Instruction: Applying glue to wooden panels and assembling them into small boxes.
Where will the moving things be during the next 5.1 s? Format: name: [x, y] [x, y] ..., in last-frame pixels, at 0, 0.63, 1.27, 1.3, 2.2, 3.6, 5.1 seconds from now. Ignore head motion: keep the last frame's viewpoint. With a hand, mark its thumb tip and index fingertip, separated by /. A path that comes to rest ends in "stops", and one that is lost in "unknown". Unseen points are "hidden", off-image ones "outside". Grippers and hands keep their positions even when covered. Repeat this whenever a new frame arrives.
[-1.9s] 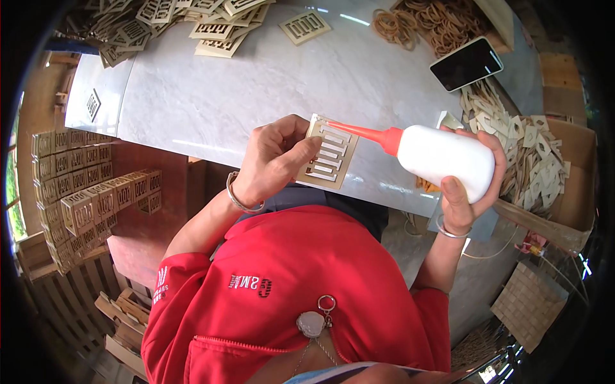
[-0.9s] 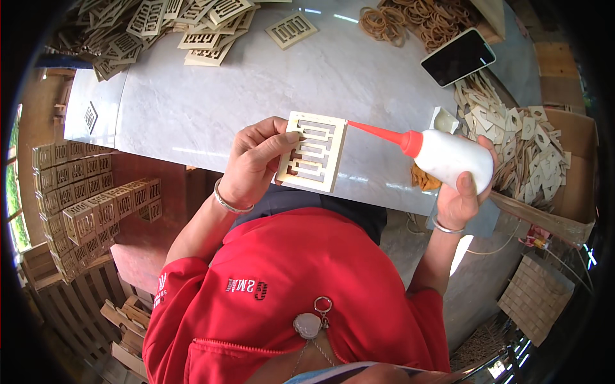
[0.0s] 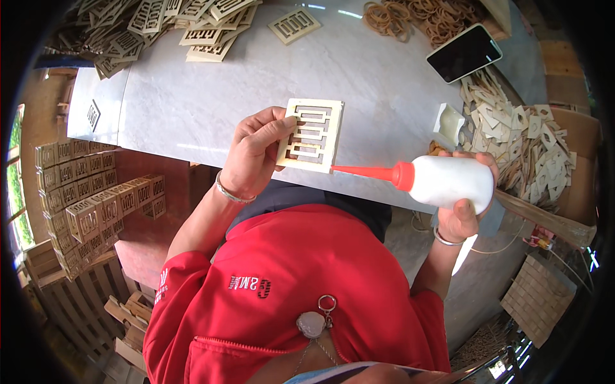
white glue bottle with red nozzle: [444, 180] [462, 157] [469, 165] [468, 166] [473, 168] [457, 185] [451, 189]
slotted wooden panel: [310, 135] [251, 114] [267, 100] stops
slotted wooden panel: [294, 25] [294, 25] [298, 22] [301, 23] [301, 119] [316, 174] [313, 151]
left hand: [286, 118]/[295, 127] [246, 109]/[244, 105] [305, 40]/[288, 15] [307, 39]/[289, 13] [289, 139]/[307, 129] [307, 156]/[308, 159] [292, 126]/[304, 134]
right hand: [461, 202]/[480, 147] [498, 174]/[474, 137] [491, 172]/[470, 141] [490, 173]/[470, 142] [500, 199]/[494, 146] [465, 210]/[510, 154] [473, 211]/[487, 153]

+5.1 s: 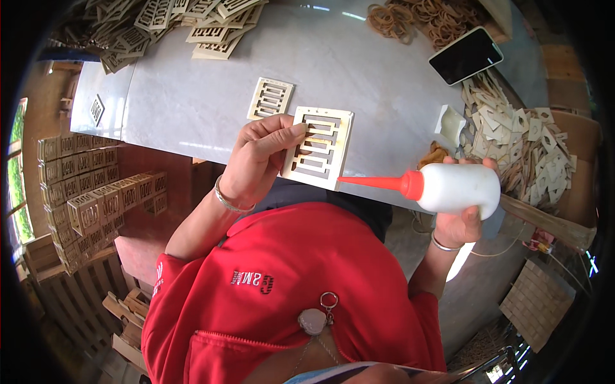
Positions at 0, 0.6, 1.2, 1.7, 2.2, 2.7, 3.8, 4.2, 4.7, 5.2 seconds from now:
white glue bottle with red nozzle: [452, 188] [447, 176] [445, 162] [447, 163] [448, 170] [465, 168] [448, 176] [456, 184] [465, 177] [460, 184]
slotted wooden panel: [317, 147] [248, 113] [256, 107] stops
slotted wooden panel: hidden hidden hidden outside outside [344, 158] [328, 168] [325, 166] [331, 166] [330, 161]
left hand: [296, 123]/[308, 132] [242, 104]/[238, 100] outside outside outside [326, 134]/[328, 109] [321, 149]/[321, 145] [317, 145]/[319, 143] [313, 139]/[320, 138] [310, 133]/[319, 133]
right hand: [473, 209]/[487, 154] [476, 197]/[470, 146] [471, 178]/[463, 138] [473, 176]/[466, 142] [473, 186]/[466, 148] [492, 193]/[494, 142] [462, 199]/[496, 144] [470, 207]/[502, 158] [486, 196]/[495, 154] [482, 203]/[491, 154]

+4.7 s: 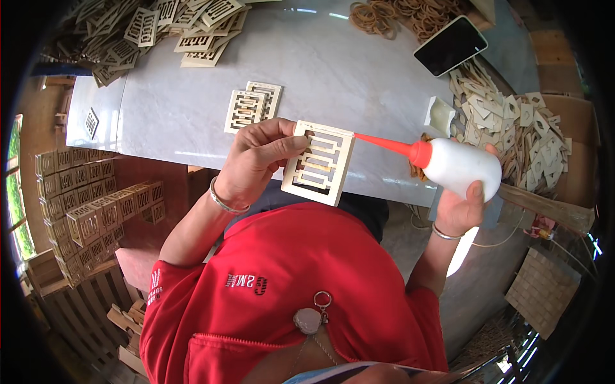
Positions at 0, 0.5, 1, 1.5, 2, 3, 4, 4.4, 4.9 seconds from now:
white glue bottle with red nozzle: [456, 166] [452, 173] [445, 190] [448, 170] [444, 156] [445, 164] [464, 182] [459, 173] [455, 170]
slotted wooden panel: [318, 162] [316, 157] [309, 152] [227, 127] stops
slotted wooden panel: hidden hidden hidden hidden hidden outside [335, 113] [341, 162] [335, 164]
left hand: [300, 137]/[307, 137] [296, 132]/[306, 131] [290, 127]/[300, 129] [215, 118]/[218, 117] [199, 35]/[192, 29] outside [321, 119]/[315, 106] [333, 150]/[326, 149] [327, 154]/[322, 152]
right hand: [479, 183]/[486, 141] [475, 190]/[482, 141] [466, 213]/[480, 153] [480, 188]/[466, 138] [470, 167]/[457, 129] [474, 176]/[462, 141] [490, 206]/[487, 156] [484, 200]/[502, 145] [475, 196]/[501, 138]

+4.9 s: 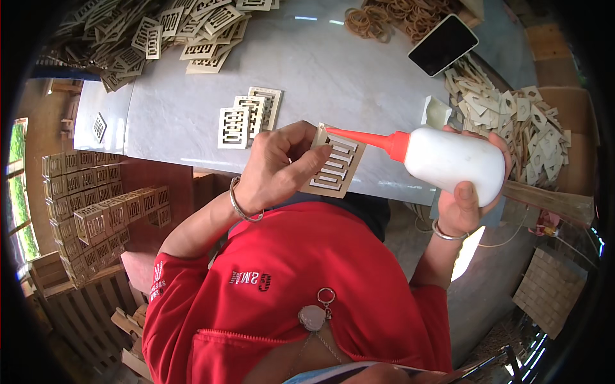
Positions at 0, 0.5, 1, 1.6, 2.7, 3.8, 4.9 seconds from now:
white glue bottle with red nozzle: [448, 161] [461, 174] [461, 166] [455, 182] [462, 160] stops
slotted wooden panel: [332, 161] [331, 158] [335, 159] [331, 150] [316, 146] [322, 144] [326, 141]
square wooden piece with a hole: hidden hidden hidden hidden hidden [465, 113] [335, 117]
left hand: [324, 151]/[320, 151] [319, 144]/[320, 146] [315, 137]/[322, 143] [311, 128]/[317, 135] [298, 137]/[300, 145] [311, 142]/[305, 122] [312, 168]/[317, 150]
right hand: [468, 184]/[493, 128] [476, 192]/[502, 146] [486, 179]/[490, 143] [476, 198]/[484, 152] [482, 170]/[474, 164] [479, 118]/[478, 120] [348, 119]/[352, 112]

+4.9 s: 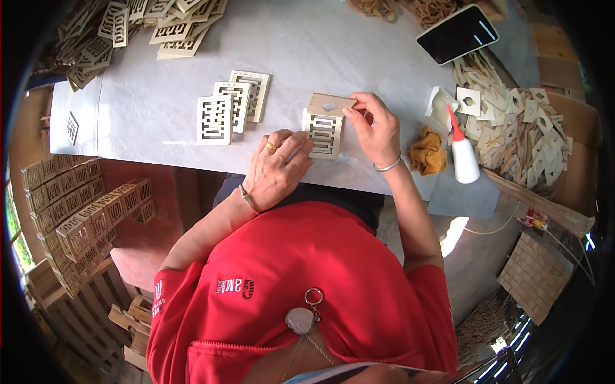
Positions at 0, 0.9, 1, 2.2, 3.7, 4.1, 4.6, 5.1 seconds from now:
slotted wooden panel: [233, 106] [233, 106] [233, 106] [233, 106] [233, 106] [232, 107] [330, 110] [374, 135]
slotted wooden panel: [214, 120] [214, 120] [214, 120] [250, 142] [307, 134] stops
left hand: [305, 162]/[311, 142] [305, 161]/[312, 143] [305, 161]/[312, 143] [240, 125]/[235, 130] [314, 121]/[295, 118] [238, 127]/[232, 81] [318, 151]/[305, 73] [335, 106]/[316, 79]
right hand: [347, 108]/[352, 99] [351, 110]/[351, 103] [351, 111]/[351, 104] [350, 110]/[348, 105] [341, 115]/[342, 109] [367, 129]/[379, 102] [342, 181]/[345, 146] [371, 153]/[367, 153]

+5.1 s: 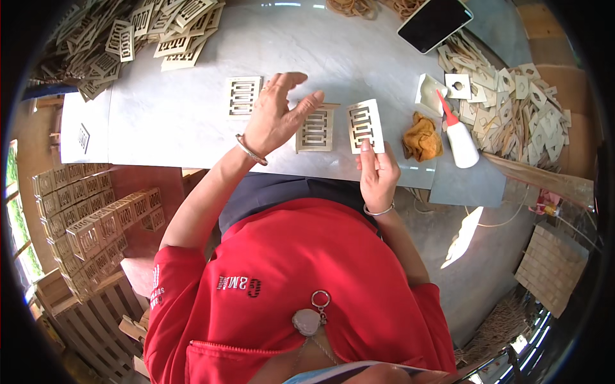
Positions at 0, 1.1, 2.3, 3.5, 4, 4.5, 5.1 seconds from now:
slotted wooden panel: [244, 96] [244, 96] [236, 106] [363, 119] [320, 128] stops
slotted wooden panel: [365, 126] [342, 130] [320, 129] hidden hidden hidden hidden
left hand: [323, 99]/[305, 78] [326, 103]/[319, 101] [234, 126]/[237, 77] [267, 105]/[270, 85] [295, 134]/[292, 119] [302, 139]/[295, 124] [300, 138]/[293, 124]
right hand: [364, 144]/[362, 144] [335, 151]/[339, 137] [360, 157]/[368, 134] [358, 154]/[370, 98] [340, 155]/[323, 107] [339, 155]/[321, 108] [343, 135]/[351, 101]

